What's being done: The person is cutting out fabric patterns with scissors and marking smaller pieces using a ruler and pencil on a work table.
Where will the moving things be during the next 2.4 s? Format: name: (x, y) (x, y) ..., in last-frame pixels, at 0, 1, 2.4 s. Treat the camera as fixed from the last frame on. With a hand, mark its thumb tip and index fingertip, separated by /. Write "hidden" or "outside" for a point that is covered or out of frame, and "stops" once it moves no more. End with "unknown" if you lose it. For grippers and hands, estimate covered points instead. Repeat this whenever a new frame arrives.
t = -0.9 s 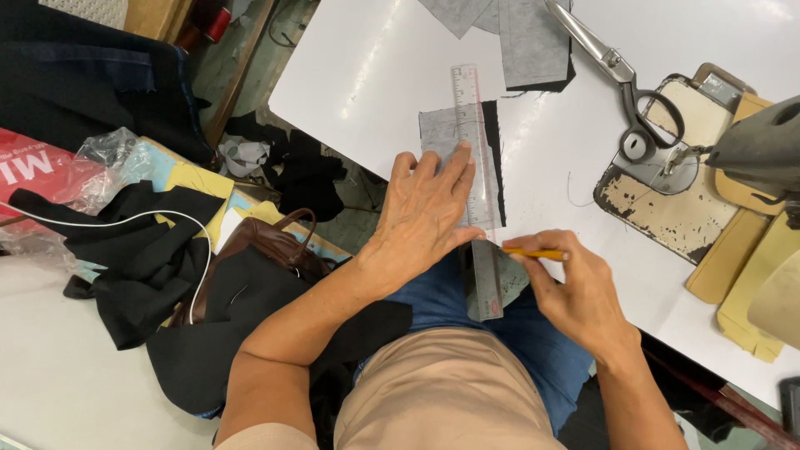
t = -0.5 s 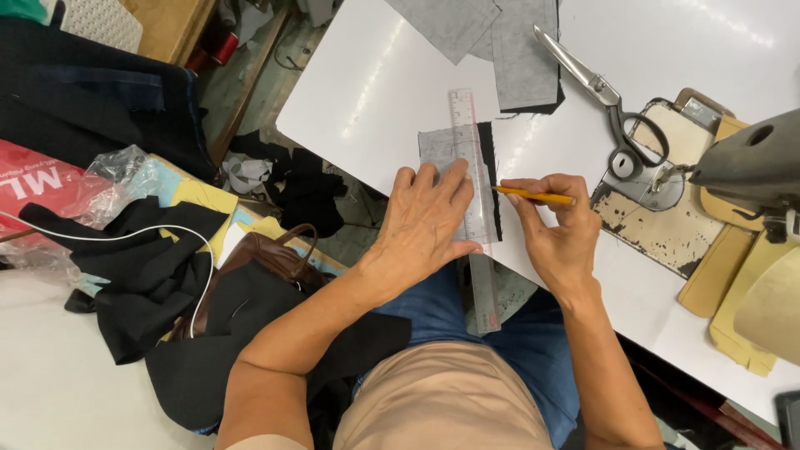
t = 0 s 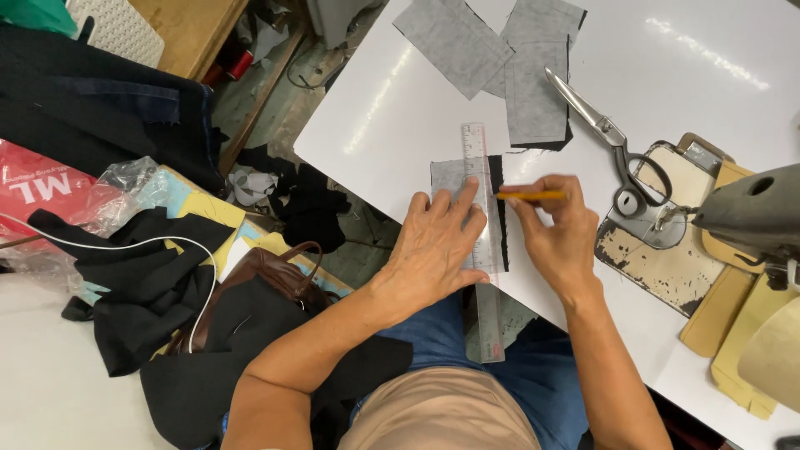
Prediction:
clear plastic ruler: (482, 243) (482, 247) (714, 377)
yellow pencil: (531, 195) (537, 166) hidden
left hand: (482, 282)/(477, 211) (485, 288)/(477, 215) (472, 210)/(475, 181)
right hand: (508, 198)/(532, 191) (511, 169)/(533, 160) (772, 386)/(759, 396)

